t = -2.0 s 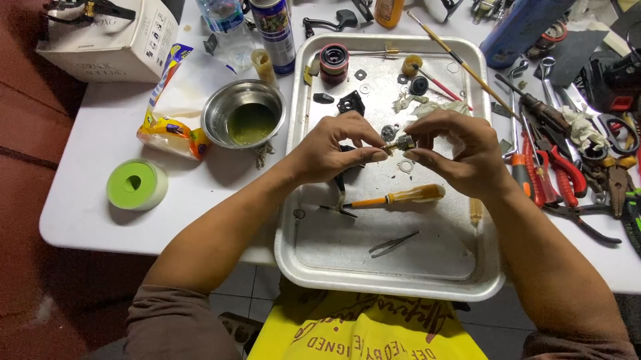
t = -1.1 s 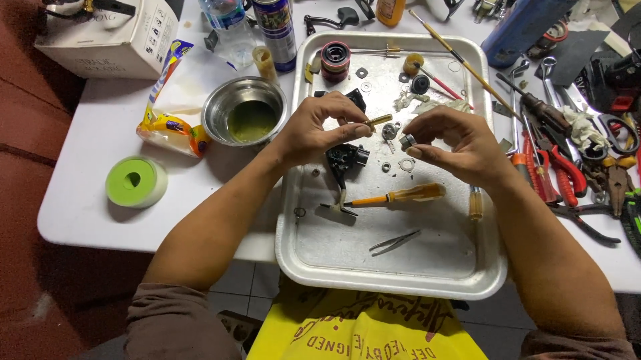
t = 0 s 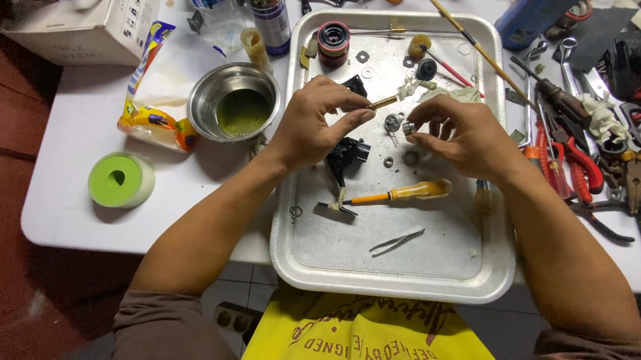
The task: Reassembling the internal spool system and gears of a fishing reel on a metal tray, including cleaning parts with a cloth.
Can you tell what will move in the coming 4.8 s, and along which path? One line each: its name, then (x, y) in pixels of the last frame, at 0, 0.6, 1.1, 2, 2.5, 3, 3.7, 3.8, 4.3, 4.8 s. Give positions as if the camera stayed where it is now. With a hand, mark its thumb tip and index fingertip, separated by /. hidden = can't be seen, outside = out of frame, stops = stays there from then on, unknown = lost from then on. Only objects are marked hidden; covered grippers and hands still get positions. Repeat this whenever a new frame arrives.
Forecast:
brass pinion gear shaft: (383, 103) (376, 90) (385, 101) (398, 121) (396, 120) (399, 127) (401, 128) (400, 125) (393, 117) (365, 117)
wide steel clutch ring: (408, 128) (416, 123) (405, 141) hidden hidden hidden hidden hidden (380, 145) (380, 145)
large round ball bearing: (413, 127) (423, 122) hidden hidden hidden hidden hidden hidden (381, 142) (381, 142)
left hand: (370, 110)/(372, 106) (361, 111)/(360, 101) (372, 124)/(370, 107) (383, 127)/(386, 123) (385, 131)/(388, 121) (388, 138)/(390, 127) (388, 138)/(393, 129) (387, 133)/(392, 126) (369, 109)/(373, 82) (360, 106)/(364, 80)
right hand: (413, 139)/(411, 118) (423, 141)/(424, 115) (408, 157)/(409, 137) (385, 149)/(390, 131) (407, 132)/(403, 130) (411, 125)/(402, 136) (409, 129)/(407, 139) (408, 126)/(406, 133) (403, 119)/(405, 112) (378, 120)/(376, 115)

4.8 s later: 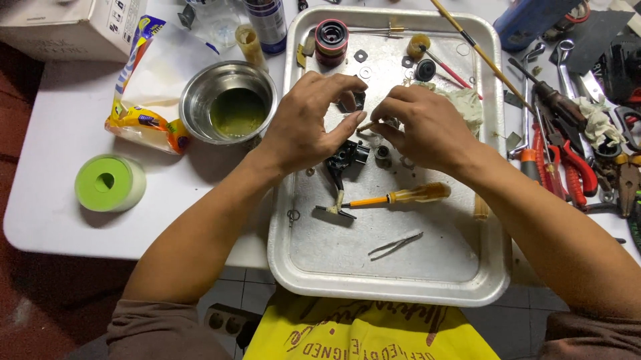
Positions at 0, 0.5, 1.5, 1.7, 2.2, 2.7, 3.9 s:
brass pinion gear shaft: (367, 127) (373, 128) (370, 140) stops
small ball bearing: (386, 164) (386, 164) (396, 162) (398, 162) (416, 172) (410, 164) (409, 153)
left hand: (361, 115)/(367, 88) (362, 138)/(372, 115) (363, 131)/(367, 118) (364, 131)/(369, 117) (405, 183)/(414, 158) (404, 172)/(410, 156) (399, 157)/(406, 146)
right hand: (379, 127)/(377, 121) (383, 134)/(385, 125) (390, 168)/(398, 160) (404, 167)/(403, 158) (418, 171)/(413, 164) (418, 165)/(406, 166) (413, 149)/(403, 161)

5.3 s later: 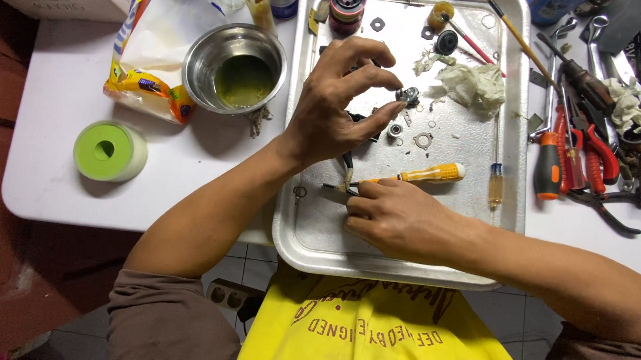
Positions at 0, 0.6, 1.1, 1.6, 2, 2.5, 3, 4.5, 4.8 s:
wide steel clutch ring: (395, 132) (395, 132) (395, 132) (395, 132) (395, 132) hidden hidden (402, 129) (414, 115)
large round ball bearing: (396, 129) (396, 129) (396, 129) (396, 129) (396, 129) hidden hidden hidden (419, 111)
small ball bearing: (401, 96) (402, 97) (402, 98) (404, 105) (406, 107) (410, 124) (419, 124) (411, 142) (411, 142)
left hand: (404, 102)/(396, 89) (403, 106)/(397, 91) (404, 108)/(398, 93) (405, 114)/(400, 100) (407, 117)/(405, 101) (404, 137)/(415, 118) (416, 137)/(429, 97) (393, 116)/(397, 92) (415, 139)/(400, 108)
right hand: (351, 228)/(365, 227) (355, 237)/(355, 234) (352, 246)/(335, 236) (373, 236)/(349, 220) (374, 241)/(345, 231) (428, 125)/(421, 131) (429, 127)/(427, 123) (408, 134)/(402, 114) (432, 118)/(429, 90)

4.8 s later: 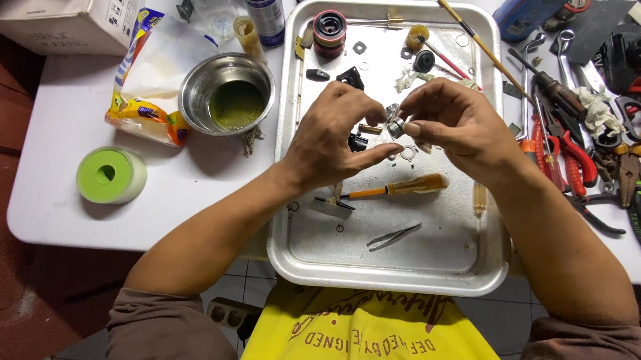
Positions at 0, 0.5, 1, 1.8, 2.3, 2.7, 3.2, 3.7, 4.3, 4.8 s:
wide steel clutch ring: (395, 130) (390, 128) (391, 124) (387, 136) (385, 142) (384, 146) (387, 147) (391, 138) (396, 140) (397, 128)
large round ball bearing: (400, 126) (397, 126) (409, 123) (424, 138) (429, 147) (431, 155) (423, 147) (427, 126) (431, 134) (433, 139)
left hand: (397, 152)/(381, 124) (396, 140)/(385, 125) (391, 140)/(391, 117) (377, 146)/(398, 129) (377, 151)/(392, 136) (376, 155)/(392, 139) (379, 159)/(394, 141) (389, 153)/(394, 129) (393, 154)/(396, 133) (393, 144)/(398, 120)
right hand: (410, 132)/(407, 107) (406, 133)/(403, 112) (426, 122)/(415, 109) (441, 136)/(429, 123) (444, 141)/(434, 129) (446, 153)/(434, 136) (433, 152)/(428, 132) (426, 137)/(420, 117) (427, 145)/(425, 119) (404, 149)/(411, 132)

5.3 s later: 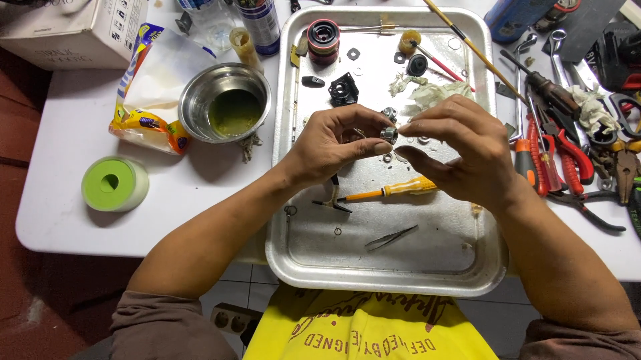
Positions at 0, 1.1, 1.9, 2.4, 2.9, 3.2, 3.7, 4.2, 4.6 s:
wide steel clutch ring: (390, 134) (395, 151) (417, 140) (419, 141) (413, 143) (415, 134) stops
small steel sleeve: hidden hidden (387, 149) (382, 150) (386, 156) (390, 172) (386, 160) (384, 158) (384, 164)
left hand: (385, 151)/(391, 127) (384, 155)/(394, 141) (379, 157)/(387, 144) (378, 158)/(387, 143) (383, 162)/(390, 145) (386, 175)/(380, 165) (379, 162)/(376, 152) (381, 163)/(374, 151) (380, 170)/(376, 157)
right hand: (396, 151)/(406, 129) (392, 156)/(398, 137) (420, 157)/(417, 130) (435, 141)/(408, 142) (425, 142)/(402, 140) stops

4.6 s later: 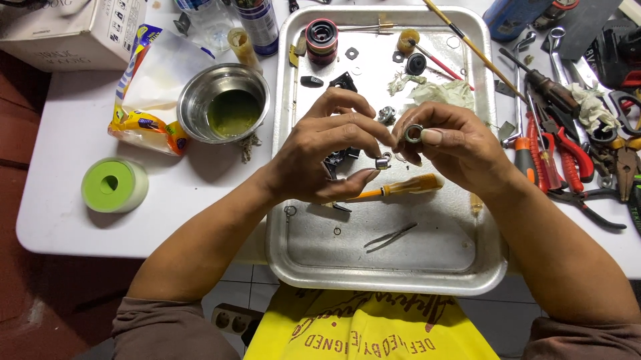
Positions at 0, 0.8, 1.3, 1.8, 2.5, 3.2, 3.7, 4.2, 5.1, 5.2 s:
wide steel clutch ring: (413, 133) (411, 132) (416, 132) (432, 150) (429, 162) stops
small steel sleeve: (382, 164) (380, 161) (385, 159) (367, 169) stops
crumpled white cleaning cloth: (443, 94) (443, 94) (443, 94) (443, 94) (443, 94) (356, 115) (365, 121) (385, 132) (372, 132) (368, 125)
left hand: (378, 170)/(374, 156) (377, 169)/(374, 156) (382, 166)/(379, 154) (366, 175)/(360, 161) (379, 148)/(383, 117) (369, 129)/(367, 109) (373, 125)/(371, 117) (376, 132)/(376, 116) (373, 138)/(376, 125) (372, 130)/(371, 115)
right hand: (425, 136)/(408, 133) (424, 136)/(406, 131) (419, 149)/(420, 132) (432, 169)/(436, 140) (466, 98)/(475, 79) (380, 124)/(380, 120) (387, 132)/(385, 130) (391, 140)/(385, 120) (399, 116)/(391, 119) (408, 113)/(406, 87)

